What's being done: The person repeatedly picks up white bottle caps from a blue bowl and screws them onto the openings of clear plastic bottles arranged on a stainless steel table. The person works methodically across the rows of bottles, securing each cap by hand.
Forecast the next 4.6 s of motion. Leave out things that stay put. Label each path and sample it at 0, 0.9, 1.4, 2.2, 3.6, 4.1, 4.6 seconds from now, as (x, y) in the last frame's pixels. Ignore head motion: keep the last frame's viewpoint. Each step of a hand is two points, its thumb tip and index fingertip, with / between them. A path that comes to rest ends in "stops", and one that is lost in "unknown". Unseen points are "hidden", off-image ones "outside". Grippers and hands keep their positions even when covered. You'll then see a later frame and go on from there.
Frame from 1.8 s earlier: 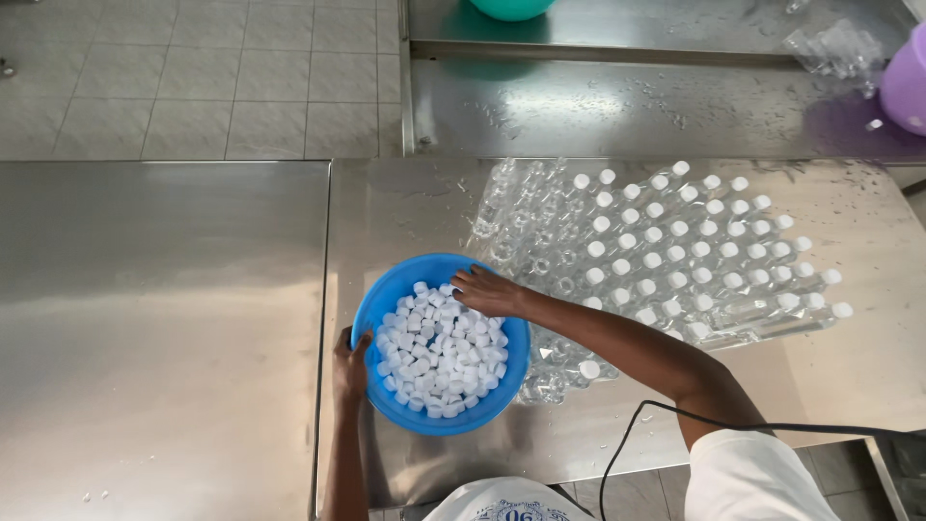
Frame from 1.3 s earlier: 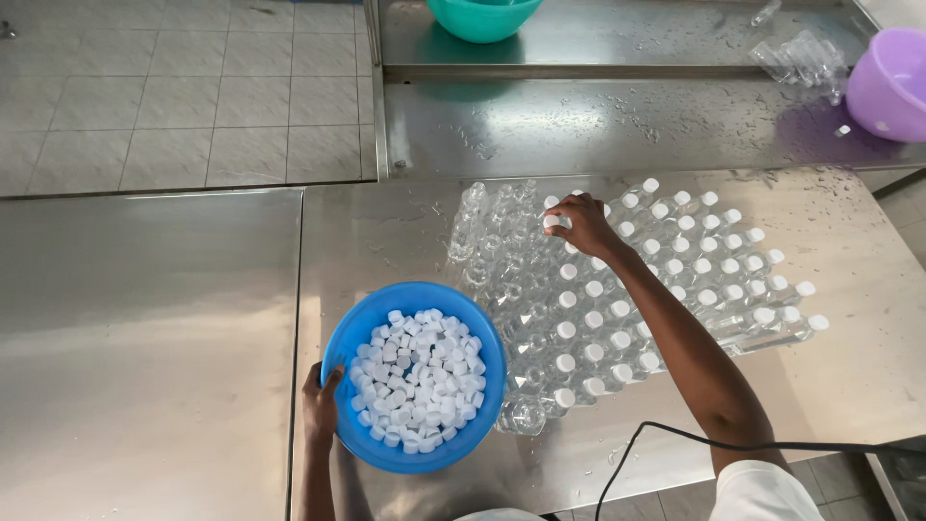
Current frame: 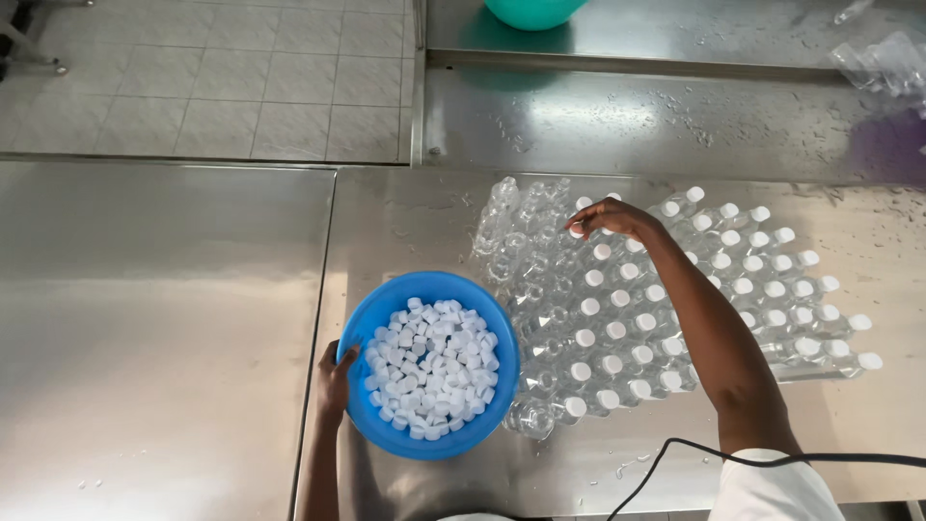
white bottle cap: hidden hidden hidden hidden (451, 330) (567, 283) (566, 284)
right hand: (575, 233)/(567, 224) (468, 313)/(470, 314) (546, 265)/(544, 243) (571, 260)/(561, 253) (456, 323)/(442, 326) (568, 281)/(561, 275) (562, 286)/(556, 282)

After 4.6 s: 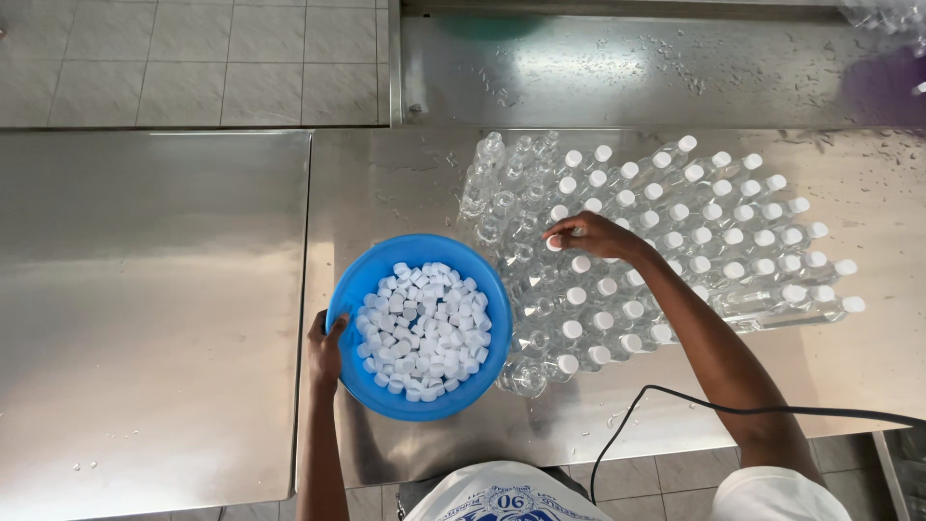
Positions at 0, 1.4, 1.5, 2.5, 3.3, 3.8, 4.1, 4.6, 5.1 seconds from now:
white bottle cap: hidden hidden hidden hidden hidden hidden (445, 298) (548, 302) (546, 304)
left hand: (348, 316)/(347, 309) (351, 313)/(350, 303) (350, 313)/(350, 304) (349, 320)/(347, 312) (346, 322)/(345, 312) (349, 317)/(349, 315) (344, 323)/(344, 322) (342, 326)/(341, 329) (337, 327)/(338, 330)
right hand: (550, 244)/(544, 240) (418, 325)/(425, 314) (422, 326)/(426, 317) (547, 272)/(549, 263) (546, 273)/(547, 258) (451, 293)/(438, 294) (449, 300)/(433, 298) (546, 309)/(537, 285) (543, 317)/(543, 292)

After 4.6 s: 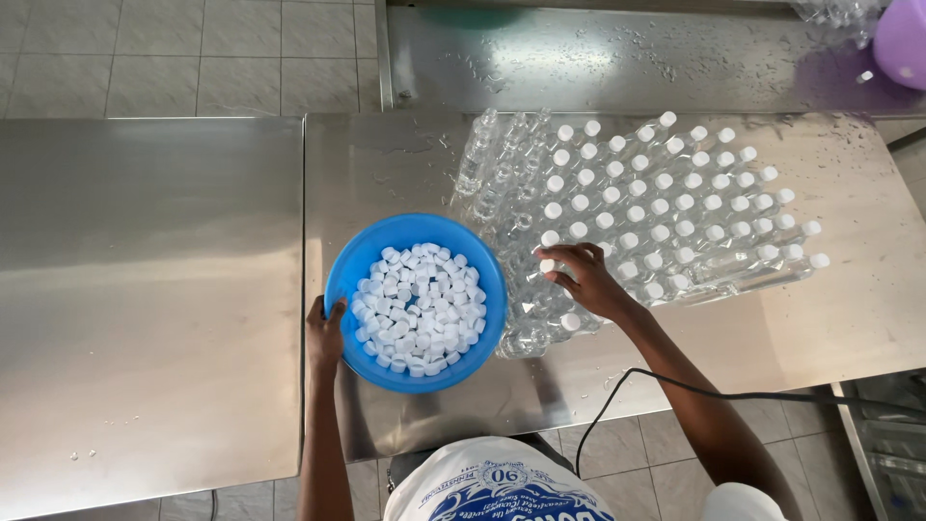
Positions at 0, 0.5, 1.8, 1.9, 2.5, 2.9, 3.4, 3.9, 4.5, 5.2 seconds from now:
white bottle cap: hidden hidden hidden hidden (431, 311) (542, 302) stops
right hand: (546, 273)/(537, 252) (543, 282)/(542, 259) (466, 302)/(461, 294) (438, 324)/(432, 312) (429, 319)/(424, 311) (536, 316)/(533, 296) (535, 304)/(529, 297) (534, 305)/(537, 290) (454, 338)/(442, 342) (544, 356)/(538, 335)

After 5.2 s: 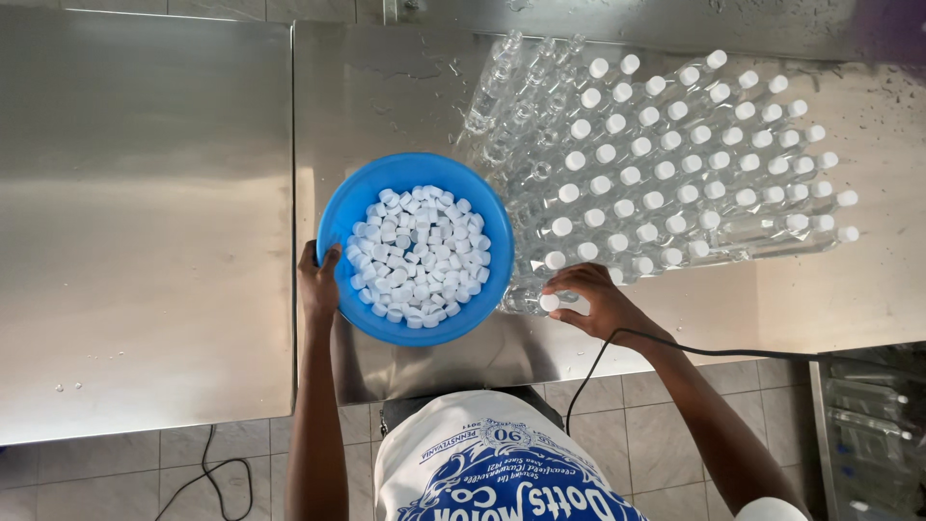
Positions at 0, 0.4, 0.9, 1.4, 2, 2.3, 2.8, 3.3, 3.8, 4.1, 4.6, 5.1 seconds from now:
white bottle cap: hidden hidden hidden hidden hidden (444, 228) (544, 160) stops
right hand: (552, 315)/(547, 293) (544, 303)/(543, 289) (542, 298)/(538, 290) (474, 281)/(472, 271) (439, 252)/(429, 236) (446, 233)/(444, 221) (542, 171)/(540, 150) (537, 170)/(533, 158) (537, 173)/(532, 160) (530, 173)/(529, 154) (447, 264)/(438, 261) (450, 250)/(440, 246)

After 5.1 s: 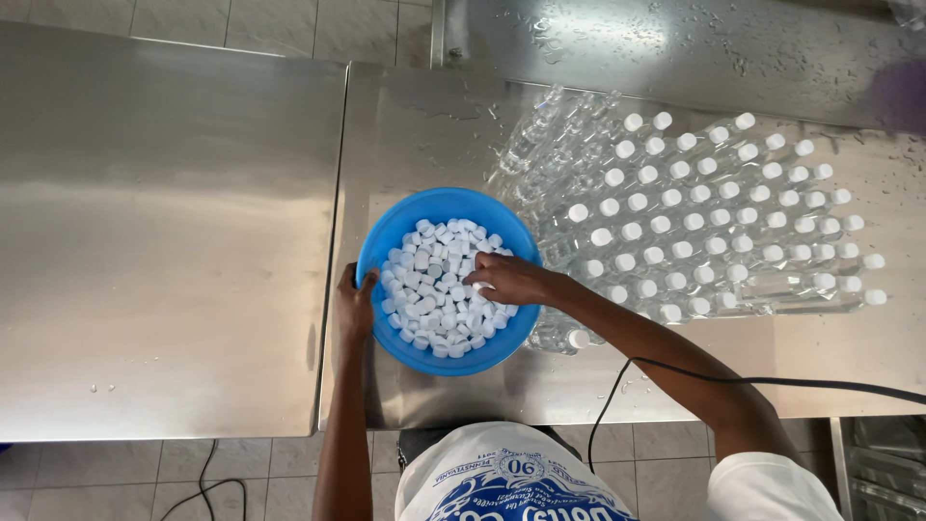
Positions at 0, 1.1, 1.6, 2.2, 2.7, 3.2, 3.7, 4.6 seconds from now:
white bottle cap: (479, 287) (581, 185) stops
white bottle cap: hidden hidden hidden (415, 273) (564, 169) (590, 151) stops
right hand: (481, 289)/(471, 285) (579, 188)/(572, 183) (503, 227)/(498, 220) (419, 274)/(407, 269) (556, 182)/(552, 158) (586, 153)/(584, 145) (585, 154)/(575, 145) (464, 290)/(446, 291)

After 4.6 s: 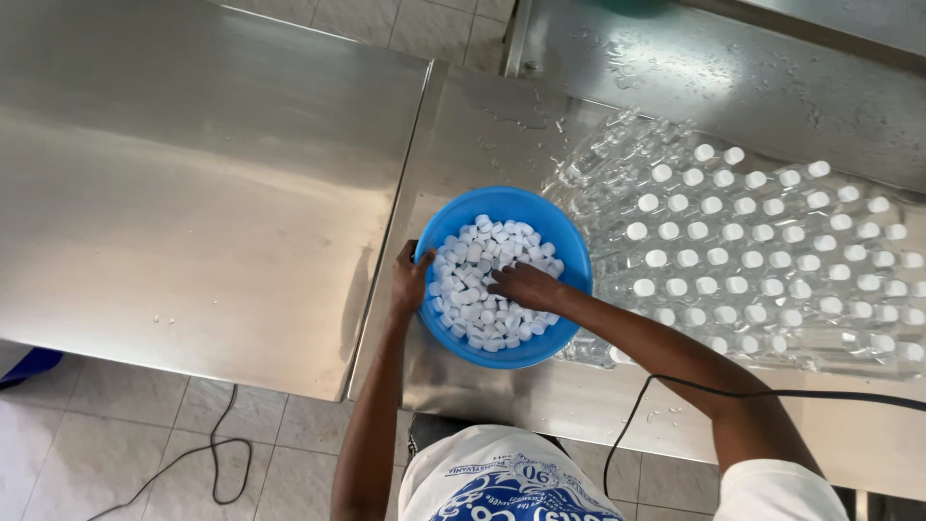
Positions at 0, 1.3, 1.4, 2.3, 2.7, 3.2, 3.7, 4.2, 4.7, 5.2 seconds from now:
white bottle cap: hidden hidden hidden hidden (530, 236) (687, 112) (677, 127) (672, 125) (685, 124) (685, 124)
right hand: (507, 292)/(490, 290) (660, 150)/(649, 151) (664, 156)/(650, 152) (518, 258)/(519, 242) (528, 250)/(530, 231) (674, 120)/(681, 110) (674, 126)/(663, 126) (667, 125)/(662, 119) (532, 236)/(524, 228) (516, 251)/(498, 232)

